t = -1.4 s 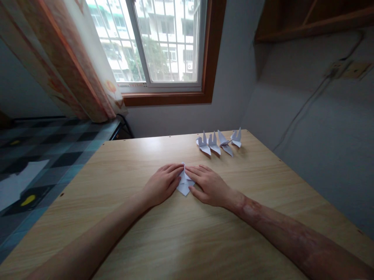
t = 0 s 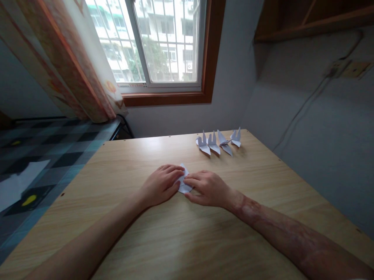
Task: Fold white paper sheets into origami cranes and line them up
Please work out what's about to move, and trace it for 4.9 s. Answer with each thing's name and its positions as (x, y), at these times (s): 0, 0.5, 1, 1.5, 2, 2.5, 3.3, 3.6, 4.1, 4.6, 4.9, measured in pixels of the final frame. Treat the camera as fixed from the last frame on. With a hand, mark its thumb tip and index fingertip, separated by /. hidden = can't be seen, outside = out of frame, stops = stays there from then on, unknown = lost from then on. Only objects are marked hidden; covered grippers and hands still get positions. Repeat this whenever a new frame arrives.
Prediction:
left hand: (179, 183)/(186, 178) (183, 185)/(180, 190) (180, 180)/(185, 182) (176, 182)/(186, 183) (174, 178)/(181, 177) (180, 179)/(183, 176) (183, 187)/(185, 178) (182, 185)/(185, 182) (178, 185)/(185, 183) (181, 184)/(183, 180) (182, 186)/(185, 179)
right hand: (185, 195)/(184, 189) (187, 186)/(188, 189) (190, 179)/(188, 182) (192, 179)/(188, 182) (195, 176)/(189, 177) (196, 179)/(187, 166) (193, 178)/(193, 163) (193, 179)/(196, 167) (199, 169)/(200, 171) (196, 171)/(199, 177) (191, 186)/(189, 191)

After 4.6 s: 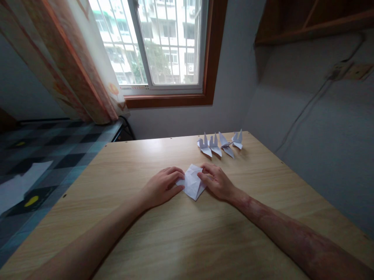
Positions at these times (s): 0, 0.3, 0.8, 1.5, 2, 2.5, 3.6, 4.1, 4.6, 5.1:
white folded origami paper: (193, 182) (190, 181) (188, 180) (188, 178) (190, 183) (188, 180) (186, 178) (189, 182) (190, 178) (188, 177)
right hand: (198, 172)/(201, 179) (193, 188)/(191, 193) (191, 194)/(185, 179) (189, 204)/(181, 183) (191, 194)/(187, 179) (190, 199)/(182, 179) (190, 189)/(194, 193) (190, 197)/(189, 193) (187, 196)/(185, 190) (189, 192)/(186, 187)

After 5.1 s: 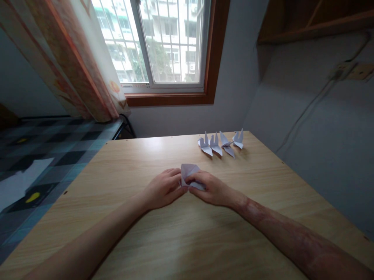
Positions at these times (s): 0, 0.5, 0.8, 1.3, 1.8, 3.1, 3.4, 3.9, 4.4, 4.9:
white folded origami paper: (188, 176) (189, 176) (186, 176) (185, 175) (189, 185) (184, 187) (184, 185) (185, 174) (186, 180) (188, 182)
left hand: (187, 189)/(192, 184) (189, 183)/(189, 187) (185, 176)/(187, 183) (185, 176)/(186, 180) (184, 176)/(177, 181) (185, 207)/(194, 175) (184, 219)/(192, 185) (179, 186)/(183, 185) (180, 171)/(176, 173) (180, 172)/(177, 171)
right hand: (189, 190)/(185, 186) (191, 185)/(193, 186) (195, 183)/(189, 184) (193, 186)/(186, 181) (194, 181)/(192, 174) (193, 190)/(188, 184) (192, 185)/(190, 181) (189, 191)/(187, 179) (195, 176)/(193, 177) (195, 179)/(193, 174)

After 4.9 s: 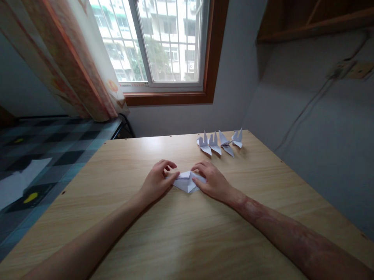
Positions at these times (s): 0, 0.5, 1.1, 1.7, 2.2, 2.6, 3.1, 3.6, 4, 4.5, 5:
white folded origami paper: (187, 181) (188, 182) (183, 182) (185, 182) (184, 182) (188, 181) (192, 173) (194, 172) (190, 172) stops
left hand: (179, 172)/(176, 171) (182, 181)/(184, 183) (178, 191)/(184, 173) (175, 181)/(179, 170) (178, 173)/(177, 172) (179, 179)/(185, 178) (191, 197)/(197, 183) (190, 196)/(196, 185) (188, 190)/(190, 187) (183, 184)/(185, 184) (183, 181)/(187, 174)
right hand: (194, 179)/(192, 173) (194, 178)/(188, 177) (195, 179)/(184, 175) (197, 178)/(185, 175) (196, 178)/(189, 177) (191, 186)/(191, 174) (201, 175)/(201, 175) (201, 171)/(201, 171) (196, 170)/(198, 154) (192, 174)/(196, 168) (198, 174)/(195, 164)

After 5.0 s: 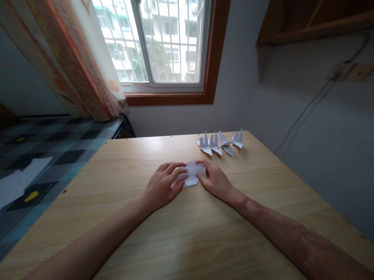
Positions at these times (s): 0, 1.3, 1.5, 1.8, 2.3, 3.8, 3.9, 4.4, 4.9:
left hand: (183, 180)/(187, 174) (184, 183)/(187, 185) (182, 181)/(184, 183) (181, 180)/(183, 182) (182, 181)/(192, 181) (181, 181)/(186, 182) (181, 180)/(186, 181) (181, 178)/(188, 175) (181, 182)/(190, 181)
right hand: (199, 174)/(195, 164) (193, 183)/(190, 178) (191, 186)/(189, 178) (193, 179)/(193, 181) (196, 178)/(189, 179) (190, 178)/(189, 168) (190, 177)/(190, 168) (191, 177)/(191, 175) (191, 176)/(189, 178)

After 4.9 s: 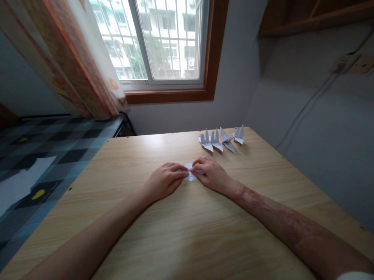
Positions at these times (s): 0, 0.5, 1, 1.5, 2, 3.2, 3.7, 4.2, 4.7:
white folded origami paper: (191, 173) (189, 173) (189, 173) (188, 173) (188, 173) (192, 163) (188, 165) (186, 165) (189, 163)
left hand: (183, 178)/(191, 177) (184, 178)/(191, 176) (185, 177)/(189, 177) (184, 173)/(185, 174) (184, 172)/(186, 172) (186, 167)/(181, 161) (185, 164)/(176, 163) (187, 166)/(184, 169) (179, 158)/(178, 161)
right hand: (193, 172)/(191, 174) (192, 175)/(190, 174) (192, 177)/(190, 177) (192, 171)/(192, 173) (192, 171)/(191, 168) (193, 164)/(195, 161) (190, 168)/(192, 164) (189, 170)/(190, 166) (190, 168)/(192, 164)

